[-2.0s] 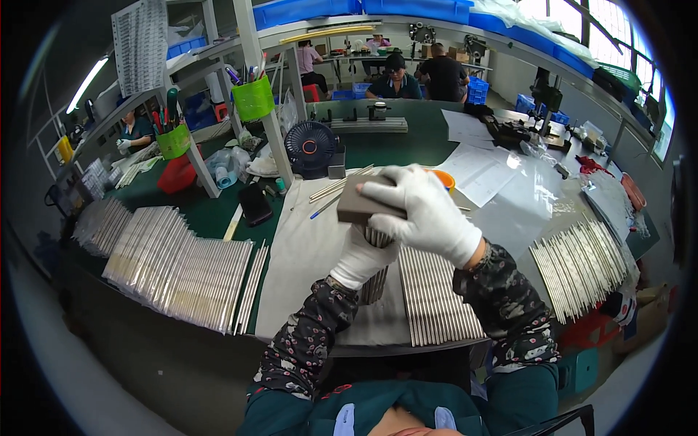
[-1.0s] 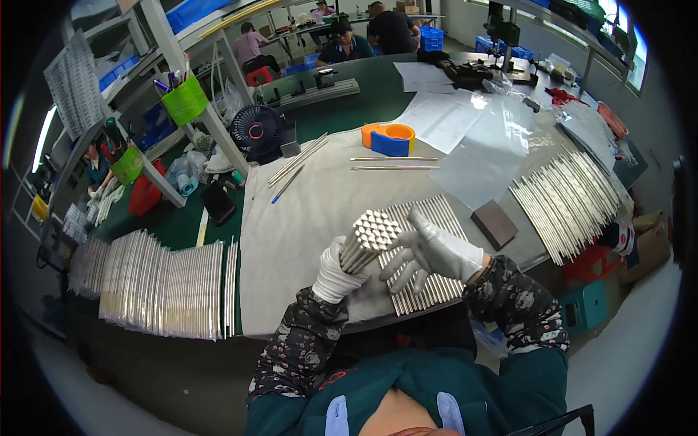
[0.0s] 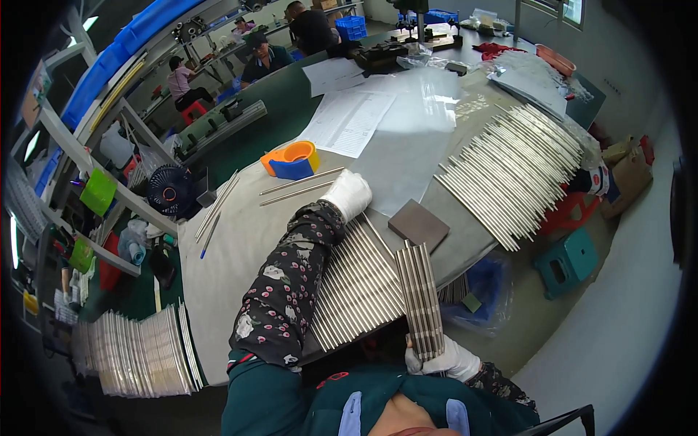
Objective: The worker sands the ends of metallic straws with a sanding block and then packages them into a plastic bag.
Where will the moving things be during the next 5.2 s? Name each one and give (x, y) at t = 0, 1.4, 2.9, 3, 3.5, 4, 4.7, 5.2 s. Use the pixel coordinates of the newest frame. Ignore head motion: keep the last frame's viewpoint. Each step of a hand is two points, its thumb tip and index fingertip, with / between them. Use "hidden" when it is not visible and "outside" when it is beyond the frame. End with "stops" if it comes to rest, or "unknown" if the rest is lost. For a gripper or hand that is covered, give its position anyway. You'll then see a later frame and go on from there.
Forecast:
bundle of metal straws: (420, 302) (364, 333) (334, 342) (326, 344) (312, 346) (288, 298) (251, 311) (251, 311)
clear plastic bag: (399, 161) (315, 249) (299, 286) (301, 271) (305, 274) (274, 321) (261, 327) (261, 327)
left hand: (357, 198)/(354, 199) (320, 297)/(309, 299) (291, 339)/(285, 338) (291, 331)/(277, 326) (290, 327)/(289, 329) (305, 384)/(297, 392) (273, 408)/(260, 402) (320, 315)/(341, 284)
right hand: (420, 371)/(407, 349) (391, 391)/(372, 365) (371, 386)/(355, 365) (368, 384)/(350, 361) (352, 382)/(336, 362) (303, 318)/(308, 321) (370, 329)/(363, 331) (405, 269)/(425, 270)

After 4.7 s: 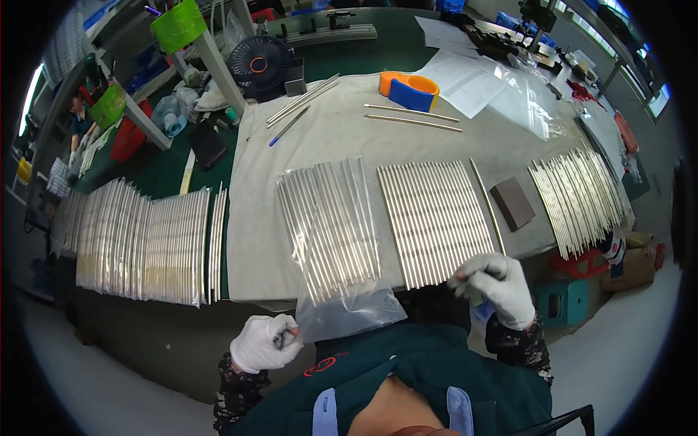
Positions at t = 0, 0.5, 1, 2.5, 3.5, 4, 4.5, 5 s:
brown sanding block: (513, 204) (513, 204) (513, 204) (513, 204) (473, 111) (479, 73) (542, 183) (542, 183)
bundle of metal straws: (434, 221) (437, 223) (437, 229) (443, 158) (432, 178) (435, 157) (429, 158) (451, 175)
left hand: (301, 344)/(290, 334) (393, 251)/(430, 227) (406, 266)/(464, 237) (464, 158)/(459, 124) (459, 126)/(454, 107) (460, 142)/(456, 114) (453, 154)/(446, 130) (407, 206)/(405, 214)
right hand: (469, 279)/(459, 279) (483, 237)/(497, 246) (432, 267)/(446, 279) (426, 155)/(448, 98) (475, 130)/(471, 89) (473, 103)/(469, 69) (468, 179)/(485, 139) (424, 170)/(435, 147)

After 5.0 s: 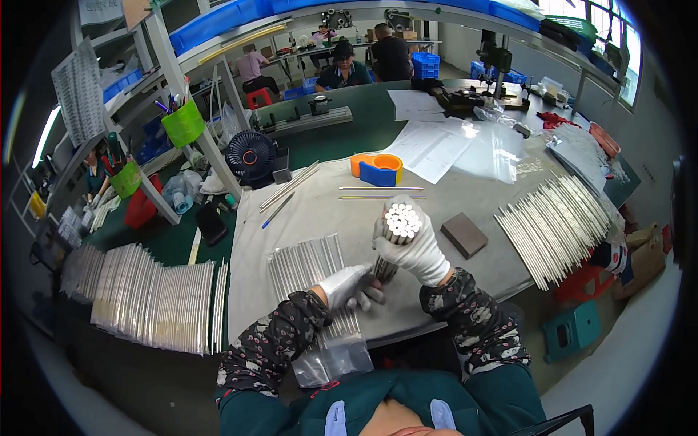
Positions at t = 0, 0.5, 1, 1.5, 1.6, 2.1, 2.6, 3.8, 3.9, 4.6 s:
brown sanding block: (464, 234) (464, 234) (463, 232) (443, 154) (436, 152) (450, 151) (466, 232) (484, 236) stops
bundle of metal straws: (394, 242) (414, 213) (407, 231) (409, 225) (410, 226) (409, 229) stops
left hand: (376, 272)/(379, 279) (434, 222)/(431, 205) (428, 230)/(420, 206) (429, 218)/(421, 194) (430, 221)/(423, 196) (428, 224)/(420, 196) (426, 226)/(417, 209) (422, 212)/(419, 194) (422, 212)/(419, 194) (421, 210)/(416, 188)
right hand: (374, 241)/(381, 221) (392, 290)/(390, 285) (455, 248)/(468, 218) (437, 185)/(439, 156) (436, 185)/(438, 159) (443, 171)/(445, 149) (461, 247)/(471, 227) (410, 205)/(411, 179) (411, 204)/(412, 180) (416, 199)/(415, 187)

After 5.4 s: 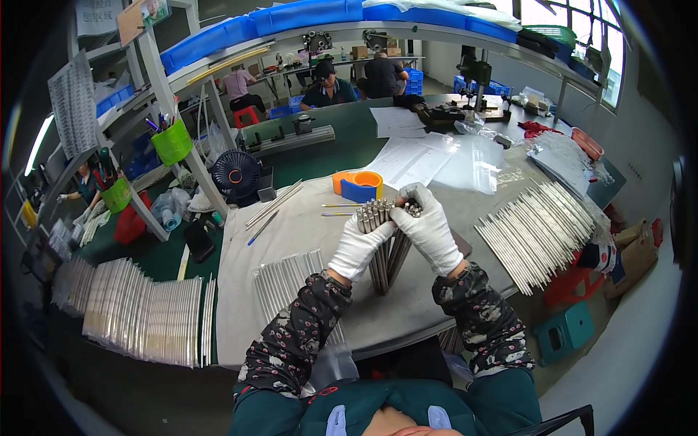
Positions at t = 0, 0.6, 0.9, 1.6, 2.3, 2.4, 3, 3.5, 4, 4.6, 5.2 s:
brown sanding block: (461, 245) (461, 245) (461, 245) (461, 245) (461, 245) (461, 245) (461, 245) (438, 241) (382, 208) (440, 247) (447, 252)
bundle of metal straws: (384, 244) (382, 244) (383, 244) (382, 246) (383, 247) (382, 247) (384, 246) (383, 244) (383, 258) (387, 241) (391, 255)
left hand: (394, 224)/(392, 208) (388, 223)/(386, 208) (389, 224)/(388, 209) (389, 225)/(389, 215) (390, 227)/(393, 222) (389, 228)/(393, 222) (407, 239)/(409, 220) (406, 233)/(396, 217) (398, 217)/(396, 198) (407, 223)/(397, 204) (370, 280)/(373, 286)
right hand: (394, 211)/(392, 199) (387, 210)/(385, 193) (387, 212)/(386, 197) (385, 211)/(382, 203) (384, 214)/(376, 204) (383, 216)/(375, 206) (373, 235)/(368, 188) (427, 255)/(440, 219) (406, 215)/(398, 189) (434, 258)/(442, 240) (372, 249)/(377, 234)

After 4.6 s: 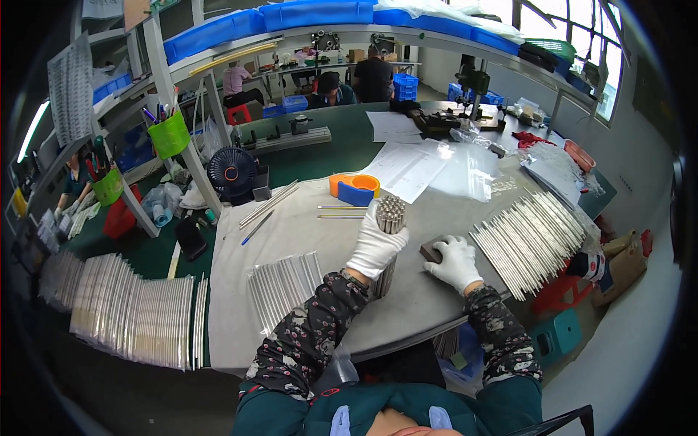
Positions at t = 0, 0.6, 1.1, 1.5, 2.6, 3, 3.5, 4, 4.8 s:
bundle of metal straws: (386, 244) (391, 259) (395, 241) (392, 250) (397, 255) (417, 246) (414, 244) (389, 286) (364, 399)
left hand: (406, 227)/(397, 208) (365, 283)/(368, 289) (421, 243)/(411, 225) (415, 242)/(405, 225) (417, 250)/(412, 235) (418, 268)/(413, 249) (428, 269)/(426, 238) (400, 268)/(390, 265) (311, 345)/(302, 346)
right hand: (430, 262)/(437, 244) (372, 252)/(378, 237) (373, 314)/(368, 310) (419, 277)/(421, 261) (440, 255)/(445, 239) (442, 232)/(426, 201) (394, 262)/(423, 202) (391, 332)/(384, 314) (412, 433)/(386, 416)

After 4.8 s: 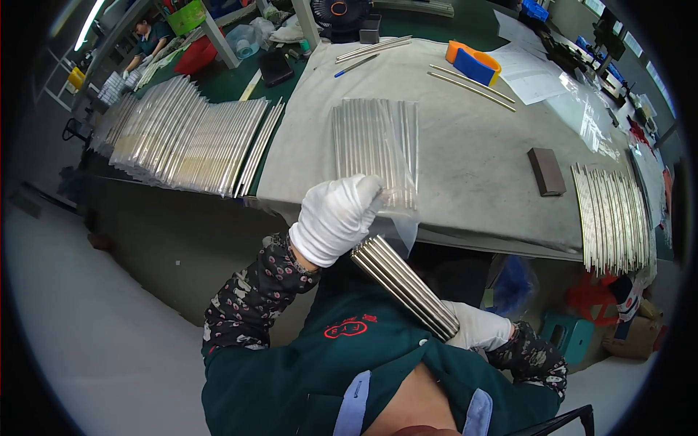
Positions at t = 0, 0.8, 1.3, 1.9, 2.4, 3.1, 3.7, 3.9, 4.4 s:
bundle of metal straws: (374, 155) (374, 155) (383, 155) (464, 171) (456, 177) (456, 190) stops
bundle of metal straws: (406, 288) (386, 155) (404, 153) (483, 170) (470, 176) (470, 187) stops
clear plastic bag: (377, 172) (375, 157) (401, 164) (482, 180) (469, 192) (463, 204) stops
left hand: (383, 197)/(373, 193) (395, 218)/(386, 212) (395, 232)/(389, 234) (462, 264)/(452, 261) (441, 283)/(440, 273) (430, 249)/(449, 196) (426, 260)/(449, 199) (427, 253)/(449, 199) (423, 209)/(431, 177)
right hand: (433, 352)/(417, 318) (365, 195)/(357, 192) (400, 190)/(407, 181) (491, 207)/(503, 173) (467, 224)/(469, 183) (436, 266)/(449, 223) (449, 270)/(458, 232) (451, 265)/(463, 228) (456, 264)/(476, 230)

